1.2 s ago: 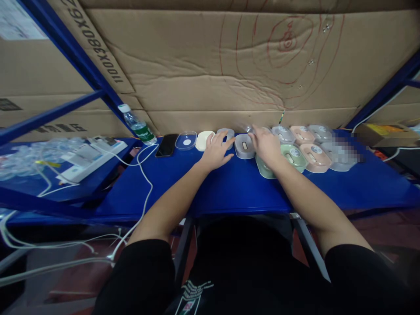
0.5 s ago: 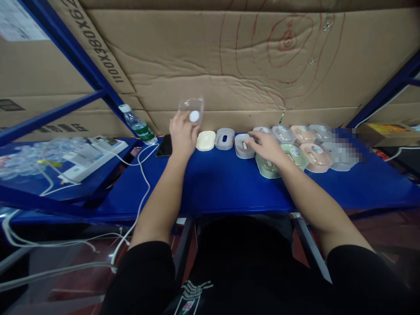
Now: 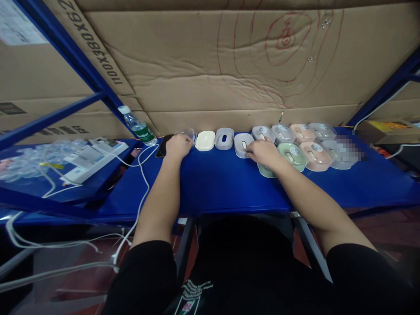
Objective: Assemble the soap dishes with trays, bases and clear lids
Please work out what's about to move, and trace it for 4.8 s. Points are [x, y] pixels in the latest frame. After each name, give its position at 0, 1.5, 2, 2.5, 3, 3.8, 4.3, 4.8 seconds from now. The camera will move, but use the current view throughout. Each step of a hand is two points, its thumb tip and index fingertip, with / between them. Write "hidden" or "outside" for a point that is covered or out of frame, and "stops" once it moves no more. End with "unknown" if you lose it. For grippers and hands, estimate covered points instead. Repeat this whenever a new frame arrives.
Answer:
grey soap dish base: [243, 145] [243, 144] [239, 143] [234, 136] [239, 143] [244, 134] stops
cream soap tray: hidden hidden hidden hidden [231, 140] [206, 137] stops
left hand: [191, 143]/[191, 144] [229, 154]/[230, 147] [239, 147]/[237, 150] [236, 146]/[231, 146] [237, 149]/[231, 148] [201, 147]/[202, 145] [201, 149]/[203, 149] [203, 149]/[204, 145]
right hand: [249, 153]/[247, 153] [247, 148]/[246, 150] [240, 143]/[236, 142] [237, 148]/[231, 134] [236, 154]/[229, 132] [237, 146]/[247, 132] stops

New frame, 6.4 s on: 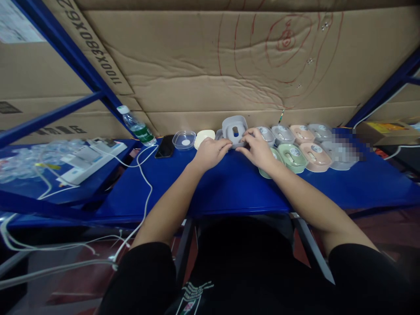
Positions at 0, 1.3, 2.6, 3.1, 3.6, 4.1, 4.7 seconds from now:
grey soap dish base: [235, 130] [226, 135] stops
clear plastic lid: [265, 168] [265, 168] [265, 164] [249, 159] [253, 148] [234, 127] [185, 134]
green soap dish base: [264, 173] [264, 173] [266, 171] [251, 167] stops
left hand: [232, 146]/[233, 148] [218, 145]/[218, 141] [224, 146]/[225, 140] [238, 166]/[237, 142] [240, 152]/[243, 147] [225, 142]/[221, 140] [190, 140]/[189, 142]
right hand: [236, 149]/[237, 144] [245, 142]/[244, 127] [248, 163]/[249, 147] [247, 170]/[242, 146] [251, 136]/[242, 149] [259, 115]/[245, 135] [241, 145]/[242, 142]

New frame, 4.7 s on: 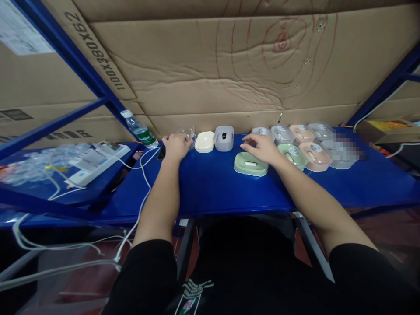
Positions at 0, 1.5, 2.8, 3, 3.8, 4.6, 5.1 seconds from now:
green soap dish base: [251, 164] [251, 164] [251, 164] [251, 164] [250, 164] [241, 145] [243, 141]
left hand: [191, 142]/[190, 143] [190, 144]/[190, 144] [192, 143]/[183, 141] [193, 143]/[184, 142] [193, 138]/[185, 140] [238, 161]/[231, 134] [242, 162]/[241, 141]
right hand: [241, 146]/[241, 143] [240, 150]/[239, 145] [240, 150]/[239, 145] [240, 150]/[239, 146] [243, 165]/[242, 145] [237, 151]/[244, 124] [239, 143]/[247, 121]

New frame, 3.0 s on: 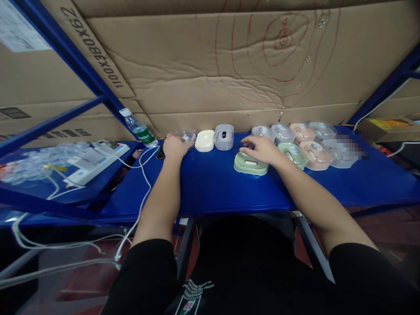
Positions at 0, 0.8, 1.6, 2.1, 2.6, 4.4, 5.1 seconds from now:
green soap dish base: [251, 164] [250, 163] [241, 144] [243, 140] [242, 137] hidden [226, 121]
cream soap tray: hidden hidden hidden hidden [234, 139] [210, 138] [201, 135]
left hand: [192, 142]/[184, 141] [193, 137]/[185, 139] [238, 160]/[231, 132] [242, 161]/[241, 140] [231, 151]/[233, 139] [222, 145]/[216, 132] [219, 139]/[222, 136]
right hand: [240, 149]/[239, 144] [243, 164]/[242, 144] [237, 150]/[244, 123] [239, 142]/[247, 120] [238, 137]/[246, 117] unknown

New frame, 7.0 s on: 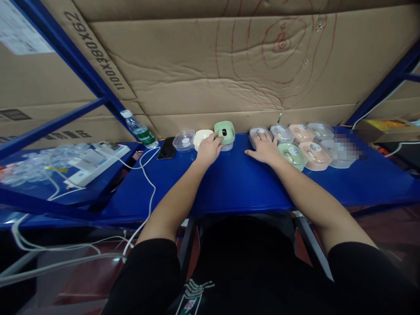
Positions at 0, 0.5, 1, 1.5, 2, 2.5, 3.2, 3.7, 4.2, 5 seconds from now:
clear plastic lid: [260, 133] [260, 133] [260, 133] [260, 133] [260, 133] [260, 133] [258, 135] [254, 138] [251, 138] [233, 146]
grey soap dish base: [254, 140] [254, 140] [254, 140] [254, 140] [254, 140] [254, 140] [255, 141] [251, 145] [249, 143] [233, 153]
left hand: [221, 146]/[222, 139] [221, 143]/[220, 142] [222, 142]/[221, 142] [220, 143]/[222, 140] [218, 143]/[222, 138] [218, 141]/[221, 138] [222, 145]/[223, 137] [225, 148]/[226, 139] [227, 149]/[228, 141] [232, 159]/[227, 131]
right hand: [245, 151]/[251, 137] [245, 151]/[251, 137] [234, 157]/[235, 142] [227, 164]/[228, 141] [229, 163]/[230, 141] [230, 163]/[229, 141] [249, 150]/[255, 133] [247, 153]/[250, 137] [247, 150]/[249, 136] [236, 164]/[228, 143]

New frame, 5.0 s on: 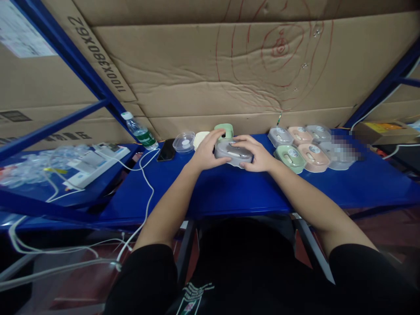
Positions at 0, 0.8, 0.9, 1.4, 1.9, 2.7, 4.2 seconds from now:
clear plastic lid: [233, 148] [229, 133] [213, 130] [175, 132] [182, 139] stops
grey soap dish base: [234, 156] [233, 146] [233, 147] [231, 150] [232, 151] [237, 148] [248, 124]
left hand: [232, 161]/[227, 133] [220, 145]/[218, 129] [210, 134]/[210, 126] [165, 139]/[161, 133] [175, 138]/[168, 136] [229, 156]/[225, 137] [220, 141]/[208, 121]
right hand: [236, 166]/[228, 145] [236, 155]/[242, 123] [235, 157]/[240, 124] [233, 160]/[236, 129] [233, 161]/[234, 132] [239, 150]/[241, 128] [246, 143]/[239, 128]

